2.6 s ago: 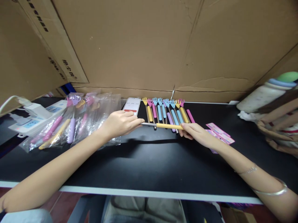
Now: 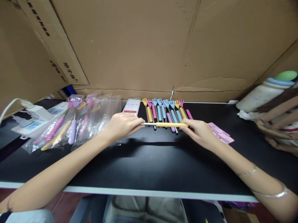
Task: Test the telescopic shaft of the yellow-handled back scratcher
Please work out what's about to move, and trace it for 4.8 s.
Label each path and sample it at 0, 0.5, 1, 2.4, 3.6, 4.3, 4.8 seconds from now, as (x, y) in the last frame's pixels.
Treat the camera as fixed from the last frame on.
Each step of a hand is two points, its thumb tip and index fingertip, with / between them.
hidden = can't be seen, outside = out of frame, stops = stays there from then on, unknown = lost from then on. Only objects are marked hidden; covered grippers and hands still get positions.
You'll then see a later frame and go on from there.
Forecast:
yellow-handled telescopic back scratcher: (157, 125) (156, 126) (158, 126) (160, 137) stops
left hand: (143, 125)/(140, 123) (144, 126)/(141, 124) (146, 127)/(143, 125) (137, 145)/(137, 134) (136, 141)/(137, 132) stops
right hand: (179, 126)/(183, 131) (178, 128)/(181, 136) (179, 125)/(180, 131) (184, 140)/(188, 138) stops

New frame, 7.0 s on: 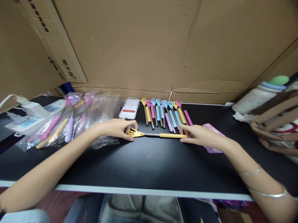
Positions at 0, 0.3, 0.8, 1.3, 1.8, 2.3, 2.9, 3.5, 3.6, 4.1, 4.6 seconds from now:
left hand: (134, 140)/(135, 131) (134, 140)/(135, 131) (134, 140)/(135, 131) (134, 141)/(135, 131) (134, 141)/(135, 131) (134, 140)/(135, 130) (134, 140)/(135, 131) (134, 140)/(135, 131) (135, 139)/(135, 131) (137, 128)/(135, 128) (154, 134)/(147, 136)
right hand: (181, 140)/(185, 137) (181, 141)/(184, 137) (181, 141)/(185, 137) (181, 140)/(184, 137) (181, 140)/(185, 137) (181, 140)/(184, 137) (182, 139)/(185, 137) (182, 139)/(185, 138) (181, 140)/(185, 138) (178, 132)/(180, 133) (164, 136)/(165, 137)

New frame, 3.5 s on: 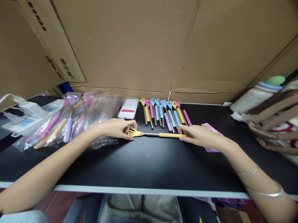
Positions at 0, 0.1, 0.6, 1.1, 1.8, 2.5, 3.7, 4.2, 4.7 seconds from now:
yellow-handled telescopic back scratcher: (157, 135) (157, 135) (157, 129) (161, 136) (166, 117) (168, 114) (163, 139) (162, 121) (167, 113)
left hand: (133, 139)/(135, 131) (134, 139)/(134, 131) (136, 128)/(134, 127) (153, 134)/(146, 136) (108, 112)/(101, 112) unknown
right hand: (181, 138)/(184, 137) (179, 139)/(184, 138) (177, 132)/(179, 132) (163, 135)/(164, 137) (217, 118)/(223, 121) (235, 119)/(243, 121) (173, 138)/(170, 143) (199, 122)/(203, 125) (234, 117)/(241, 119)

